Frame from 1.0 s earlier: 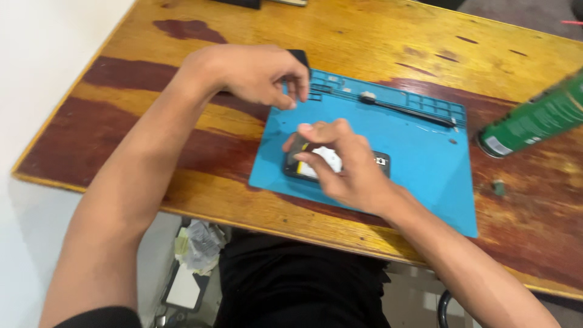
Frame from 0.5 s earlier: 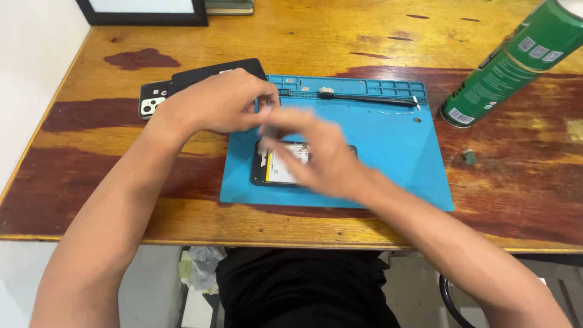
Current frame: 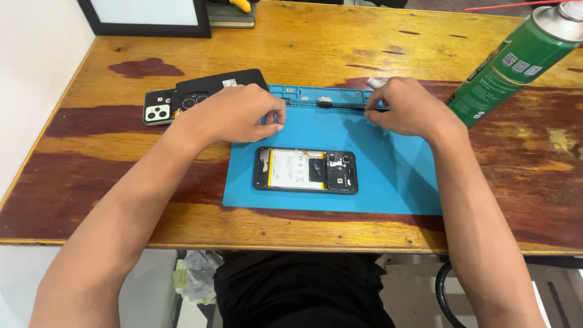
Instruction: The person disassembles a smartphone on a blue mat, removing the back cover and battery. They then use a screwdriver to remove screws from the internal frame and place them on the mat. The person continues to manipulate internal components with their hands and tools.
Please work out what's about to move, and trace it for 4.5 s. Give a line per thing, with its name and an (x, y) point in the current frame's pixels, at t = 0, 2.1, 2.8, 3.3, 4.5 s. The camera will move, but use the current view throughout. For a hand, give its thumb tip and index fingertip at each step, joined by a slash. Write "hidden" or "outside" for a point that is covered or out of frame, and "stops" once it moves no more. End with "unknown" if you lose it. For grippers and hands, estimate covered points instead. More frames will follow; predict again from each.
silver precision screwdriver: (378, 88) (377, 134) (376, 134) hidden (347, 98)

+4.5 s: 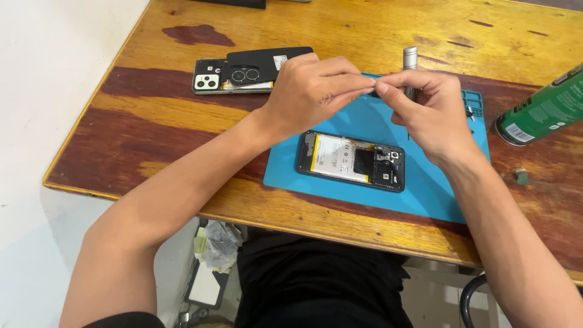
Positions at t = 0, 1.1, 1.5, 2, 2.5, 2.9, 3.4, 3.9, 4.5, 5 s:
silver precision screwdriver: (410, 87) (395, 94) (391, 100) (408, 87) (425, 71) (421, 70) (409, 78) (391, 86) (397, 83) (452, 62)
left hand: (366, 92)/(369, 82) (363, 82)/(363, 79) (362, 88)/(362, 83) (351, 117)/(353, 110) (348, 125)/(357, 119) (351, 129)/(351, 122) (358, 66)/(340, 83) (360, 88)/(356, 97) (368, 84)/(360, 102) (357, 74)/(366, 84)
right hand: (380, 87)/(376, 87) (387, 100)/(360, 78) (384, 103)/(357, 83) (390, 87)/(379, 72) (408, 72)/(449, 6) (405, 73)/(442, 21) (388, 83)/(417, 40) (377, 90)/(394, 51) (383, 87)/(402, 39) (430, 64)/(500, 53)

